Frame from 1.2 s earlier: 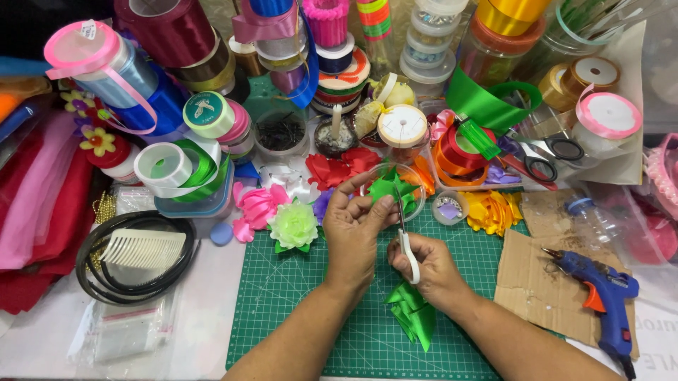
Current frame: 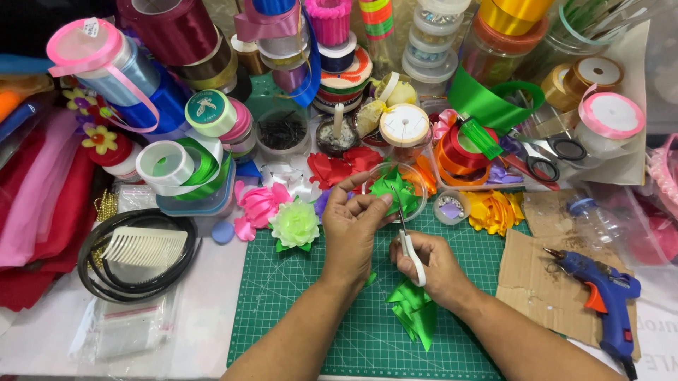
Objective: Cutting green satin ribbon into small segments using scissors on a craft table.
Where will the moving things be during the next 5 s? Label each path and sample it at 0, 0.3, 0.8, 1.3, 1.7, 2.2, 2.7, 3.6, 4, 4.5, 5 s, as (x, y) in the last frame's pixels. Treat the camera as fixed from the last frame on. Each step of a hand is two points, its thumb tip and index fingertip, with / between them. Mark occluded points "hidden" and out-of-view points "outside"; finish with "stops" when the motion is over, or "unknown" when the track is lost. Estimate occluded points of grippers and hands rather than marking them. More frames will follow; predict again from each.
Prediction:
white-handled scissors: (406, 239) (405, 238) (406, 237) (404, 234) (405, 233) (403, 229) (403, 228) (449, 202) (437, 206) (413, 232) (410, 233)
green satin ribbon piece: (388, 194) (387, 194) (387, 193) (386, 191) (386, 190) (383, 191) (381, 191) (409, 207) (398, 197) (389, 185) (388, 187)
left hand: (390, 197)/(368, 175) (391, 196)/(368, 175) (389, 195)/(368, 174) (386, 191)/(365, 171) (384, 190)/(364, 170) (378, 188)/(362, 171) (377, 188)/(363, 173) (411, 226)/(405, 198) (404, 210)/(391, 184) (390, 195)/(371, 168) (394, 195)/(373, 171)
right hand: (390, 258)/(398, 268) (390, 257)/(398, 270) (389, 253)/(402, 267) (386, 250)/(407, 267) (387, 252)/(409, 267) (387, 249)/(407, 266) (388, 244)/(403, 266) (418, 219)/(422, 220) (415, 224)/(418, 231) (402, 259)/(396, 255) (399, 259)/(399, 260)

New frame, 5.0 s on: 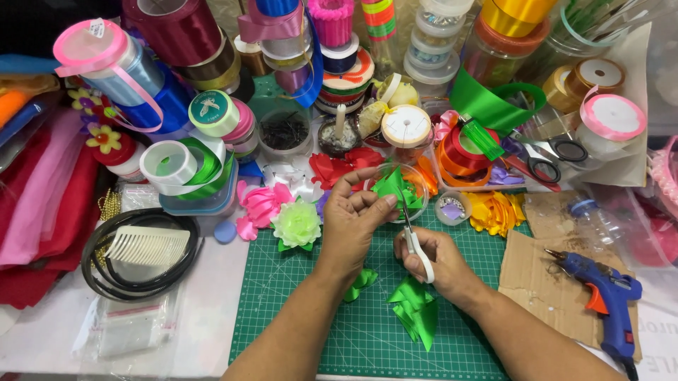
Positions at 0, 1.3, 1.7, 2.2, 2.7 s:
right hand: (400, 259)/(400, 260) (387, 252)/(410, 263) (389, 251)/(409, 263) (396, 253)/(402, 262) (399, 254)/(406, 263)

